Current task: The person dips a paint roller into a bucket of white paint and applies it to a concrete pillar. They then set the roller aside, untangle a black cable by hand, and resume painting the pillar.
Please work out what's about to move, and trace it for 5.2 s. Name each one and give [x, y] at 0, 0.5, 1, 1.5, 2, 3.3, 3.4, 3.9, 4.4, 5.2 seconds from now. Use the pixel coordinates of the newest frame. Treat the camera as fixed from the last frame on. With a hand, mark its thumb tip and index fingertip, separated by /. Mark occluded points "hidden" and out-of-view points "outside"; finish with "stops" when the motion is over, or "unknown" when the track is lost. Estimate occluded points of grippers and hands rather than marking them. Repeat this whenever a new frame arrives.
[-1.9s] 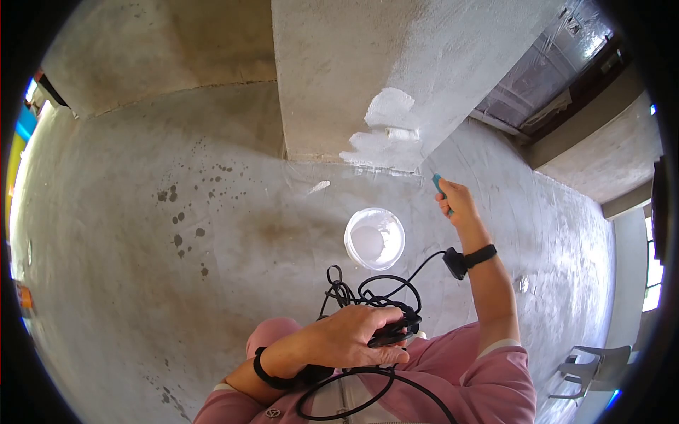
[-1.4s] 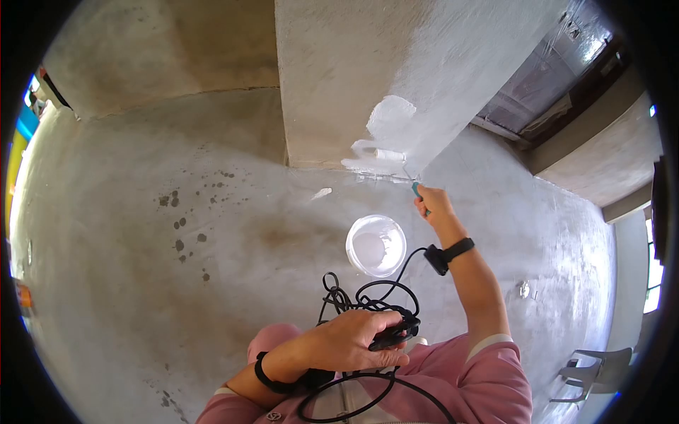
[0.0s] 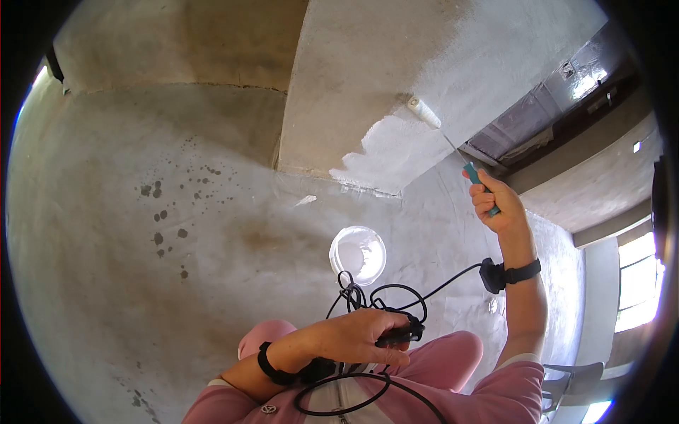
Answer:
small paint roller with teal handle: [451, 143] [380, 168] [482, 118] [435, 143] [407, 165] [423, 163] [407, 183] [449, 160] [414, 199] [444, 174]
tangled black cable bundle: [380, 318] [371, 321] [391, 328] [390, 338] [403, 344] [421, 334] [418, 332] [429, 327] [428, 317] [436, 319]
left hand: [410, 363]/[399, 348] [408, 364]/[396, 349] [406, 384]/[402, 362] [411, 396]/[397, 371] [425, 390]/[410, 370] [436, 381]/[424, 361] [433, 377]/[418, 359] [444, 372]/[430, 354] [444, 360]/[428, 345] [443, 363]/[436, 345]
right hand: [478, 170]/[468, 175] [398, 175]/[397, 182] [517, 150]/[505, 154] [422, 187]/[423, 178] [399, 206]/[406, 197] [412, 207]/[415, 199] [400, 220]/[402, 214] [440, 201]/[441, 193] [410, 227]/[409, 222] [434, 213]/[433, 205]

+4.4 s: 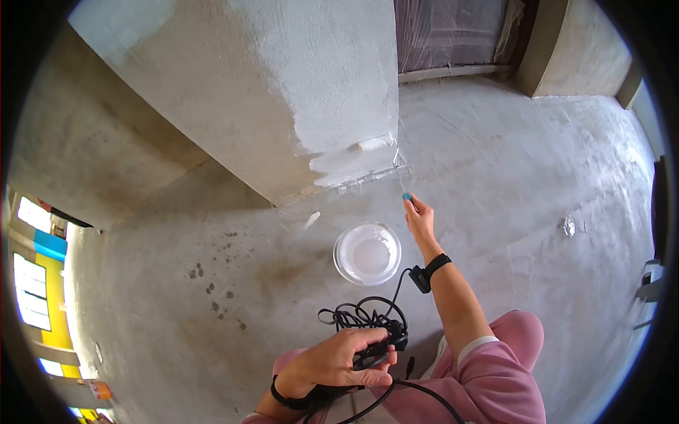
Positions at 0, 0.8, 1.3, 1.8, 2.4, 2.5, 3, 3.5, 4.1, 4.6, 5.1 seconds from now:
small paint roller with teal handle: [396, 167] [401, 125] [394, 102] [354, 41] outside [334, 27] [311, 41] [337, 170] [328, 183] [325, 192] [322, 199]
tangled black cable bundle: [373, 331] [382, 333] [379, 341] [359, 354] [336, 358] [337, 362] [321, 360] [303, 357] [295, 357] [287, 356] [275, 336]
left hand: [395, 385]/[387, 362] [394, 389]/[395, 363] [391, 399]/[394, 374] [370, 420]/[376, 392] outside/[364, 403] outside/[364, 404] outside/[345, 399] outside/[328, 393] outside/[313, 397] [289, 423]/[305, 393] [290, 381]/[304, 354]
right hand: [405, 199]/[405, 193] [412, 174]/[411, 164] [411, 155]/[410, 143] [375, 106]/[375, 91] [342, 26]/[345, 13] [352, 94]/[355, 76] [339, 101]/[340, 85] [349, 208]/[350, 202] [343, 206]/[343, 212] [341, 206]/[342, 214] [331, 201]/[334, 205]

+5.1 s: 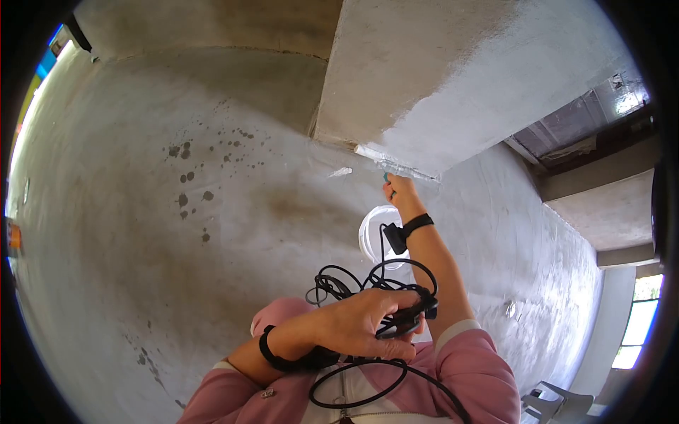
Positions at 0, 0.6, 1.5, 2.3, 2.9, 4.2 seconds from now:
small paint roller with teal handle: [380, 165] [382, 161] [451, 226] [430, 250] [433, 234] [454, 226]
tangled black cable bundle: [384, 302] [372, 292] [402, 337] [411, 344] [416, 335] [414, 334]
left hand: [416, 357]/[413, 328] [393, 354]/[399, 325] [404, 402]/[405, 374] [409, 405]/[403, 379] [412, 395]/[414, 369] [407, 398]/[417, 368]
right hand: [386, 173]/[388, 179] [392, 169]/[394, 174] [469, 272]/[463, 261] [446, 286]/[448, 281] [460, 257]/[461, 266] [474, 251]/[476, 252]

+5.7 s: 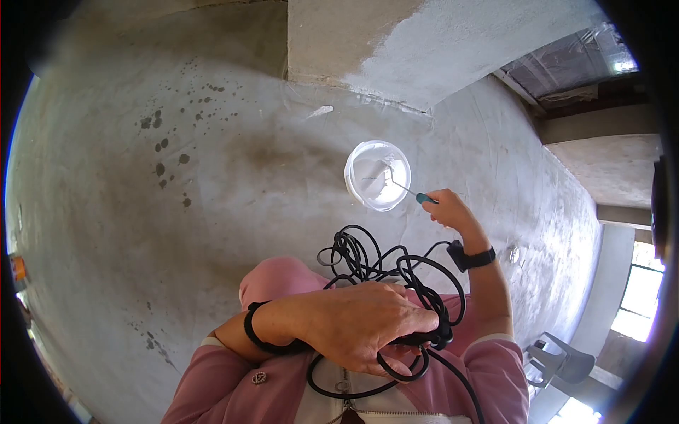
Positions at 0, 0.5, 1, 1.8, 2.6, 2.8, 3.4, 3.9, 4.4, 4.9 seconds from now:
small paint roller with teal handle: [398, 184] [396, 184] [399, 196] [413, 198] [409, 207] [406, 203] [400, 212] [403, 211] [405, 211] [408, 207]
tangled black cable bundle: [401, 291] [405, 296] [410, 304] [425, 308] [420, 310] [421, 309] [425, 310] [428, 309] [429, 311] [433, 313]
left hand: [409, 365]/[401, 337] [413, 371]/[402, 339] [414, 377]/[410, 344] [425, 382]/[424, 343] [420, 384]/[422, 346] [421, 381]/[421, 344] [425, 383]/[425, 345] [426, 380]/[425, 344] [427, 382]/[427, 345] [432, 381]/[428, 345]
right hand: [428, 203]/[430, 212] [420, 211]/[421, 208] [424, 243]/[428, 228] [429, 244]/[436, 232] [426, 241]/[419, 244] [426, 241]/[414, 244] [414, 247]/[411, 255] [408, 260]/[413, 262] [409, 264]/[414, 264] [412, 263]/[417, 267]

